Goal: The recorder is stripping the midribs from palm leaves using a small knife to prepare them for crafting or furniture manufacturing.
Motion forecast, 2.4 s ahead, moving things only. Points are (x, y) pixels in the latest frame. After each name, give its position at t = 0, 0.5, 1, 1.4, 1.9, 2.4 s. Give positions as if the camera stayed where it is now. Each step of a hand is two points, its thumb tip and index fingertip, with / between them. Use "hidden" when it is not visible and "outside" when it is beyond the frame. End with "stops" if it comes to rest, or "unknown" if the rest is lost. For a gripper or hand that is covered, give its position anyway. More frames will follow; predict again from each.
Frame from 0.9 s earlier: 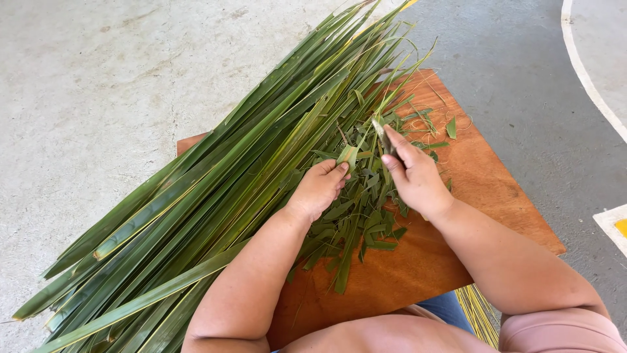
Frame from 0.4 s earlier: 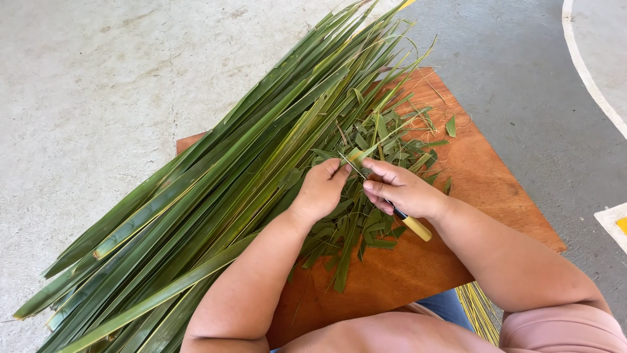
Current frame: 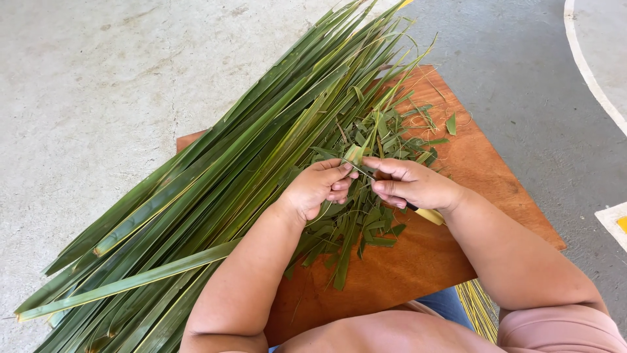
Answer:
small knife with yellow and black handle: (397, 195) (391, 200) (387, 193) (387, 188) (391, 198) (380, 195)
long green palm leaf: (218, 253) (234, 243) (222, 261) (215, 257) (224, 248) (221, 250)
left hand: (350, 165)/(353, 177) (350, 165)/(344, 175) (346, 162)/(350, 174) (346, 165)/(350, 175) (338, 162)/(336, 168) (337, 165)/(337, 168)
right hand: (378, 186)/(358, 159) (370, 185)/(352, 163) (369, 187)/(354, 162) (371, 187)/(355, 162) (374, 182)/(352, 161) (363, 187)/(348, 162)

